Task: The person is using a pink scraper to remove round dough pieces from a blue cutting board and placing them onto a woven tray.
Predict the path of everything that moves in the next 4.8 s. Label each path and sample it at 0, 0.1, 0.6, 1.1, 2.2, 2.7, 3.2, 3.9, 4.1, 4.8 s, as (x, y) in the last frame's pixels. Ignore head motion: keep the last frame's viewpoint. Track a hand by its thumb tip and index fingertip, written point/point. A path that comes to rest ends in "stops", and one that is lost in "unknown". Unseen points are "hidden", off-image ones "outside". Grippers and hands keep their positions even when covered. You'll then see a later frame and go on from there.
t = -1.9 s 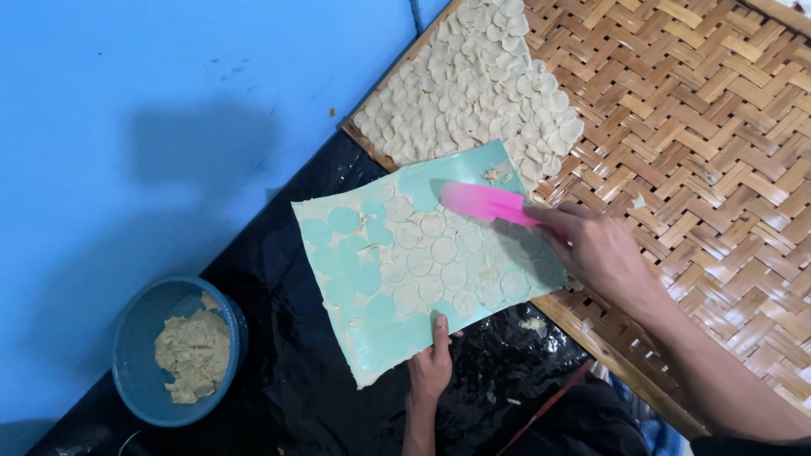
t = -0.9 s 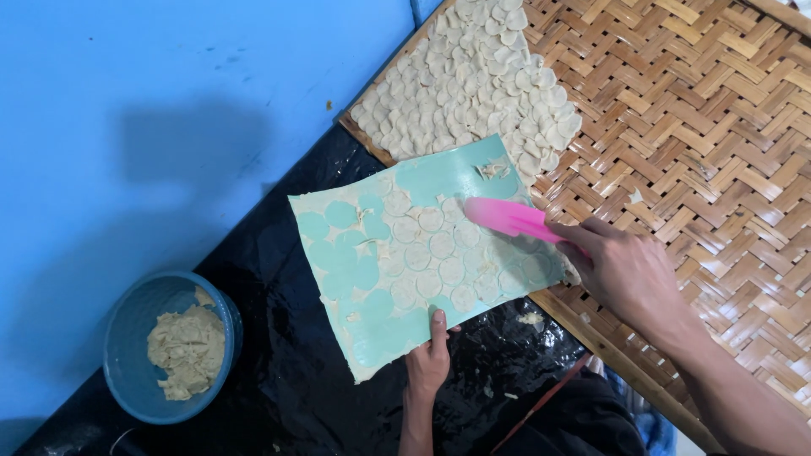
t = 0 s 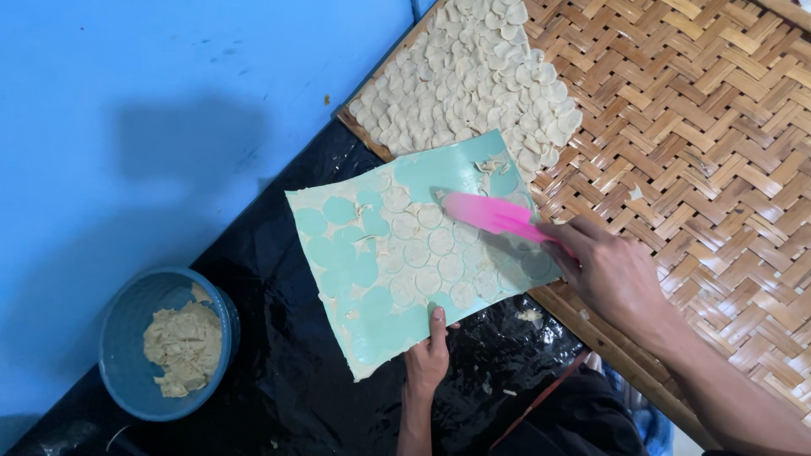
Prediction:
pink scraper: (494, 215) (493, 220) (483, 227) (521, 204) (508, 202) (496, 217) (516, 177) (400, 178) (425, 156) (524, 210)
round dough piece: hidden hidden hidden (452, 208) (452, 208) (449, 209) (437, 217) (442, 208) (444, 206) (454, 199)
right hand: (544, 250)/(541, 228) (544, 252)/(538, 229) (540, 258)/(530, 238) (561, 237)/(560, 218) (550, 237)/(548, 220) (546, 245)/(540, 240) (556, 214)/(557, 197) (432, 221)/(446, 218) (457, 207)/(461, 204) (562, 248)/(563, 228)

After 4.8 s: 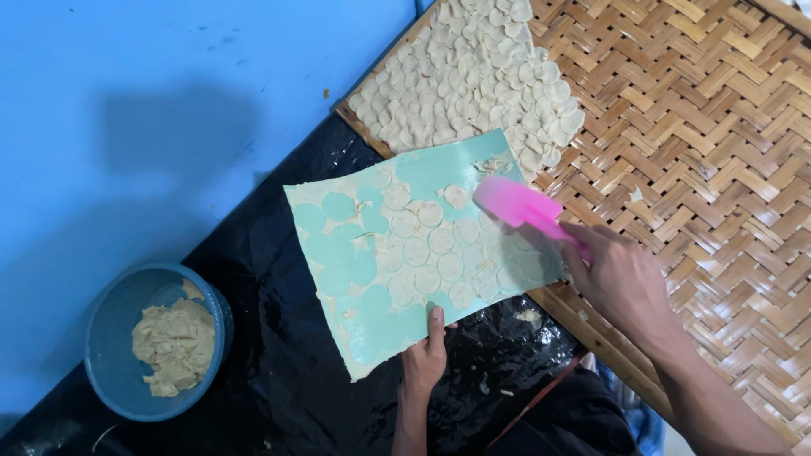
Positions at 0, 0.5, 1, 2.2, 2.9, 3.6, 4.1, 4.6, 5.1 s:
pink scraper: (525, 208) (499, 212) (535, 144) (558, 55) (458, 205) (483, 197) (530, 183) (507, 205) (485, 214)
round dough piece: (455, 196) (455, 196) (489, 121) hidden hidden hidden hidden hidden hidden
right hand: (562, 245)/(564, 226) (535, 246)/(533, 229) (572, 181)/(573, 175) (596, 96)/(592, 81) (511, 235)/(499, 212) (523, 230)/(520, 211) (565, 224)/(572, 209) (553, 237)/(552, 219) (524, 243)/(525, 228)

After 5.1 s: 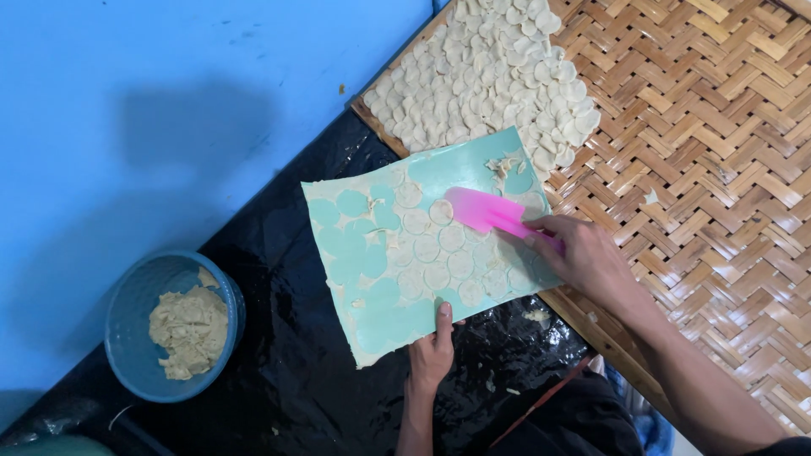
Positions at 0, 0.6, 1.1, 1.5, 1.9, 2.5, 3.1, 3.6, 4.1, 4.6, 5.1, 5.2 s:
pink scraper: (492, 213) (515, 173) (589, 54) (594, 47) (546, 111) (471, 215) (476, 229) (465, 212) (418, 199) (473, 196) (477, 178) (487, 174)
round dough piece: (441, 212) (466, 156) (547, 32) stops
left hand: (446, 306)/(452, 304) (444, 307)/(452, 307) (442, 307)/(449, 302) (441, 306)/(445, 300) (441, 307)/(450, 306) (448, 307)/(457, 312) stops
right hand: (531, 243)/(532, 228) (557, 212)/(549, 209) (609, 89)/(620, 82) (613, 87)/(621, 71) (592, 153)/(588, 140) (514, 247)/(512, 231) (526, 262)/(523, 246) (511, 248)/(511, 232) (465, 227)/(463, 213) (513, 227)/(516, 213) (512, 212)/(518, 201) (519, 212)/(527, 198)

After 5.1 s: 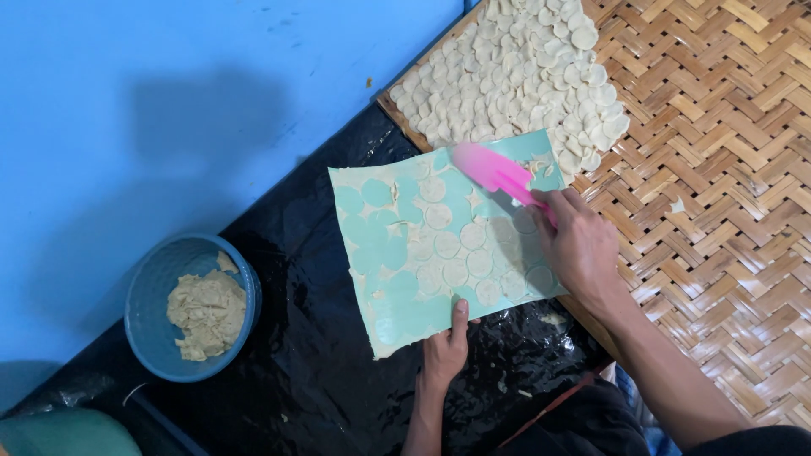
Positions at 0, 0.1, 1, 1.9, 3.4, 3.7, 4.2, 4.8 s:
pink scraper: (498, 174) (508, 170) (481, 195) outside (469, 198) (471, 179) (541, 182) (501, 209)
light blue flexible cutting board: (456, 238) (455, 237) (455, 239) (463, 246) (458, 226) (458, 227) (465, 228) (469, 229)
round dough piece: (432, 190) (432, 190) (432, 182) outside stops
left hand: (464, 304)/(472, 313) (463, 303)/(471, 312) (463, 302)/(472, 306) (461, 303)/(465, 301) (459, 291)/(468, 295) (461, 291)/(466, 290) stops
right hand: (531, 209)/(538, 199) (540, 209)/(547, 197) (525, 229)/(523, 221) outside (524, 226)/(515, 205) (519, 205)/(513, 187) (589, 222)/(589, 202) (545, 242)/(545, 222)

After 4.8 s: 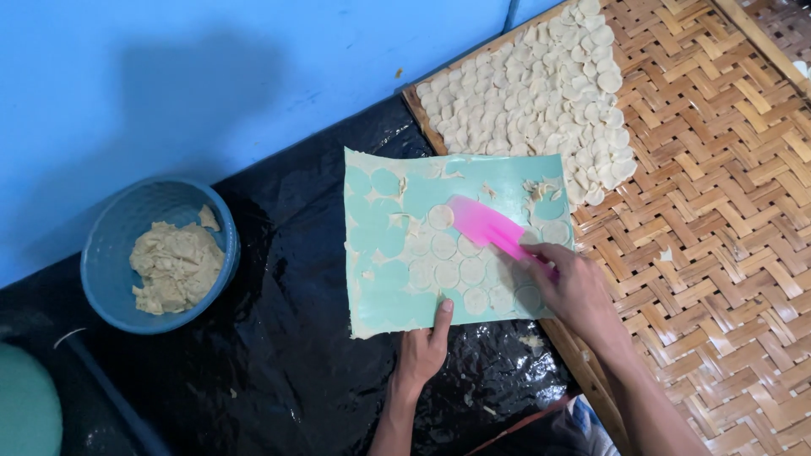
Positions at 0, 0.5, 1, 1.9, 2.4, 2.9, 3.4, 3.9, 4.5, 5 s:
pink scraper: (490, 228) (498, 210) (631, 103) (638, 22) (651, 35) (552, 219) (506, 194) (513, 188) (516, 186) (520, 204)
light blue flexible cutting board: (457, 241) (453, 238) (441, 230) (454, 245) (454, 235) (464, 216) (476, 219) stops
round dough piece: (441, 217) (460, 184) (600, 69) (607, 4) (616, 14) stops
left hand: (447, 305)/(446, 296) (443, 301)/(448, 301) (393, 268)/(396, 247) (378, 257)/(399, 267) (367, 247)/(383, 234) (385, 213)/(392, 195) (395, 213)/(399, 201) stops
right hand: (526, 266)/(530, 249) (536, 252)/(527, 246) (653, 146)/(655, 137) (654, 65)/(658, 44) (659, 96)/(671, 71) (579, 271)/(585, 248) (540, 244)/(536, 219) (544, 244)/(541, 216) (541, 235)/(541, 214) (549, 254)/(547, 233)

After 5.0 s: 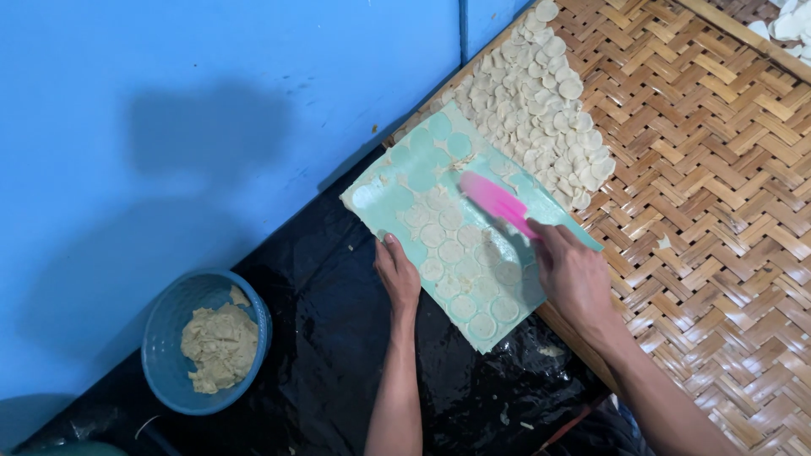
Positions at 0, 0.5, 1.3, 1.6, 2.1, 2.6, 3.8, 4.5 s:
pink scraper: (498, 203) (489, 198) (472, 199) (474, 190) (524, 192) (480, 205) (600, 24) outside
round dough piece: hidden hidden hidden hidden hidden (439, 197) (569, 4) outside
right hand: (536, 244)/(531, 224) (528, 241)/(524, 220) (512, 234)/(507, 214) (512, 225)/(506, 205) (553, 228)/(560, 224) (512, 232)/(514, 222) (616, 66)/(623, 54) (595, 41)/(610, 9)

